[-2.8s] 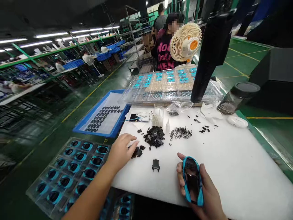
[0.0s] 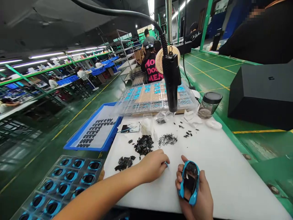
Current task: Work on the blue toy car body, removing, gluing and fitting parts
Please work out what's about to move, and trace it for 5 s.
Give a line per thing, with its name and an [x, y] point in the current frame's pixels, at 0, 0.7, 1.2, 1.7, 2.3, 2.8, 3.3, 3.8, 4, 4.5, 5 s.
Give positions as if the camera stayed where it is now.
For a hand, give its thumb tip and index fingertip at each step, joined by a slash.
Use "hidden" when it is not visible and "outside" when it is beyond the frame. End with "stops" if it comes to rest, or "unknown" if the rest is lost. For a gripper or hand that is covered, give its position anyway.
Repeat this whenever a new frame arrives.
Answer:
blue toy car body: [190, 182] [195, 184] [190, 186] [179, 179] [175, 178] [172, 179] [172, 180] [171, 180] [171, 180] [172, 182] [171, 182]
blue toy car hood: hidden hidden hidden [165, 156] [162, 154] [167, 158] [169, 161] [170, 161] [169, 162] [168, 162] [167, 164]
blue toy car door: [166, 164] [177, 157] stops
left hand: [165, 165]/[170, 165] [167, 171]/[171, 168] [169, 164]/[171, 164] [164, 151]/[163, 156] [161, 152]/[164, 147] [166, 156]/[167, 158] [168, 160]/[169, 162] [168, 159]/[171, 160] [168, 158]/[171, 155] [170, 162]/[170, 165] [161, 152]/[163, 149]
right hand: [197, 168]/[185, 157] [203, 171]/[190, 159] [198, 169]/[182, 160] [184, 162]/[171, 160] [179, 161]/[167, 166] [175, 160]/[162, 167] [176, 161]/[162, 168] [176, 161]/[161, 169] [175, 161]/[161, 170] [174, 163]/[161, 174] [173, 163]/[160, 168]

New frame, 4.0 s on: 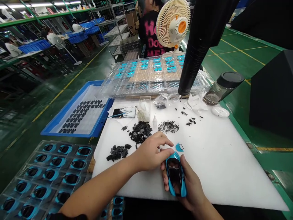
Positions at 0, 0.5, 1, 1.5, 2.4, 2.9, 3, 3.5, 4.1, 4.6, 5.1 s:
tiny black plastic part: hidden hidden hidden hidden [155, 156] [154, 156] [154, 156] [153, 157] [161, 161] hidden hidden
left hand: [173, 151]/[175, 147] [176, 156]/[174, 158] [166, 147]/[167, 141] [134, 149]/[135, 148] [152, 155]/[157, 154] [152, 156]/[157, 153] [155, 157]/[155, 156] [152, 157]/[153, 155] [156, 164]/[161, 162] [167, 170]/[171, 166] [165, 166]/[174, 160]
right hand: [179, 153]/[163, 163] [178, 156]/[163, 168] [177, 156]/[162, 161] [178, 155]/[162, 151] [179, 155]/[163, 152] [179, 156]/[162, 152] [180, 156]/[161, 152] [178, 155]/[162, 151] [176, 155]/[159, 154] [175, 157]/[163, 177] [175, 156]/[161, 169]

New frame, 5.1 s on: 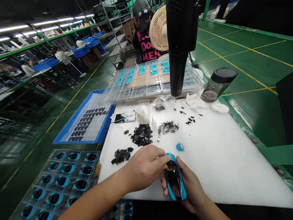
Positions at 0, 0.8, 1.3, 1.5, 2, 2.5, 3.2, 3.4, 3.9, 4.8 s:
blue toy car body: [174, 177] [172, 179] [171, 176] [173, 174] [176, 179] [175, 183] [179, 175] [181, 175] [178, 176] [178, 178]
blue toy car hood: [171, 157] [162, 162] [163, 162] [164, 160] hidden hidden hidden hidden hidden hidden
black electric screwdriver: [180, 38] [180, 38] [180, 38] [180, 38] [180, 38] [180, 38] [179, 46] [184, 59] [174, 119] hidden
left hand: [163, 165]/[172, 158] [158, 186]/[168, 149] [160, 184]/[167, 148] [162, 178]/[167, 149] [165, 159]/[164, 161] [167, 162]/[166, 164] [173, 34]/[181, 31] [195, 62]/[193, 49] unknown
right hand: [174, 155]/[162, 169] [173, 174]/[171, 157] [167, 183]/[163, 166] [168, 180]/[167, 166] [175, 163]/[166, 162] [174, 162]/[163, 165] [184, 158]/[177, 158] [184, 157]/[177, 157] [181, 154]/[176, 152] [181, 155]/[177, 148]

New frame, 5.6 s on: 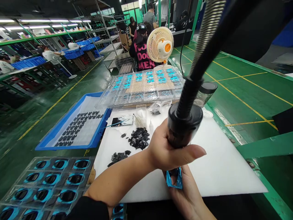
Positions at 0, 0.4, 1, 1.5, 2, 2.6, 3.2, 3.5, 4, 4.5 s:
blue toy car body: [174, 175] [167, 165] [167, 166] [168, 168] [168, 168] [168, 168] [168, 168] [167, 168] [168, 167] [181, 169]
blue toy car hood: hidden [160, 159] [158, 161] [158, 161] [158, 161] [158, 161] [158, 161] [158, 161] [160, 160] [169, 163]
black electric screwdriver: [182, 130] [167, 111] [169, 113] [166, 114] [161, 110] [156, 111] [156, 111] [170, 82] [173, 70] [175, 64]
left hand: [204, 151]/[190, 127] [177, 118]/[171, 110] [180, 123]/[172, 117] [179, 122]/[172, 113] [174, 119]/[170, 109] [165, 122]/[168, 108] [166, 123]/[169, 107] [181, 104]/[167, 87] [172, 101]/[161, 82] [173, 159]/[172, 155]
right hand: [178, 153]/[173, 148] [161, 168]/[161, 164] [163, 161]/[165, 155] [162, 144]/[161, 144] [162, 141]/[162, 145] [161, 142]/[167, 147] [162, 151]/[168, 141] [165, 173]/[169, 154] [165, 171]/[169, 157] [176, 173]/[178, 155]

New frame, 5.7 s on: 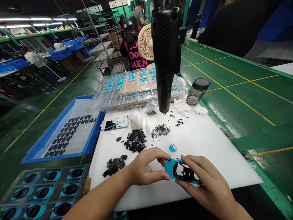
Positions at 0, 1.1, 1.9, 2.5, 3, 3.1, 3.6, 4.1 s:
blue toy car body: [183, 171] [175, 171] [182, 176] [176, 184] [178, 181] stops
blue toy car hood: [169, 167] [169, 162] [169, 169] [164, 180] [165, 178] [167, 177] [167, 177] [166, 180]
left hand: [170, 184]/[171, 158] [169, 166]/[170, 158] [171, 200]/[171, 155] [175, 202]/[164, 179] [172, 193]/[169, 175] [169, 182]/[170, 173] [167, 177]/[170, 173] [166, 182]/[169, 177]
right hand: [181, 177]/[182, 157] [179, 170]/[168, 162] [179, 183]/[179, 161] [178, 192]/[173, 169] [179, 190]/[175, 166] [179, 189]/[175, 164] [180, 190]/[177, 165] [180, 191]/[177, 167]

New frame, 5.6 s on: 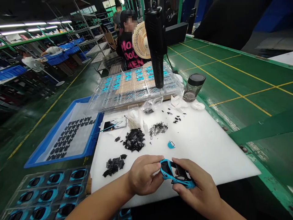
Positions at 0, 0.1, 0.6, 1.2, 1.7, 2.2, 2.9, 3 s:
blue toy car body: [177, 174] [177, 173] [174, 181] [173, 185] [173, 184] [176, 179] [178, 176] [180, 171]
blue toy car hood: [165, 166] [165, 166] [162, 178] [161, 183] [161, 182] [164, 177] [166, 176] [167, 175]
left hand: [163, 175]/[162, 166] [165, 177]/[163, 165] [175, 208]/[161, 175] [175, 207]/[158, 182] [173, 206]/[158, 181] [164, 179]/[166, 176] [164, 180]/[168, 179] [167, 177]/[169, 177]
right hand: [175, 184]/[174, 160] [176, 183]/[175, 159] [175, 194]/[172, 167] [177, 195]/[171, 172] [177, 193]/[170, 170] [178, 190]/[172, 165] [182, 189]/[173, 161] [184, 187]/[175, 154]

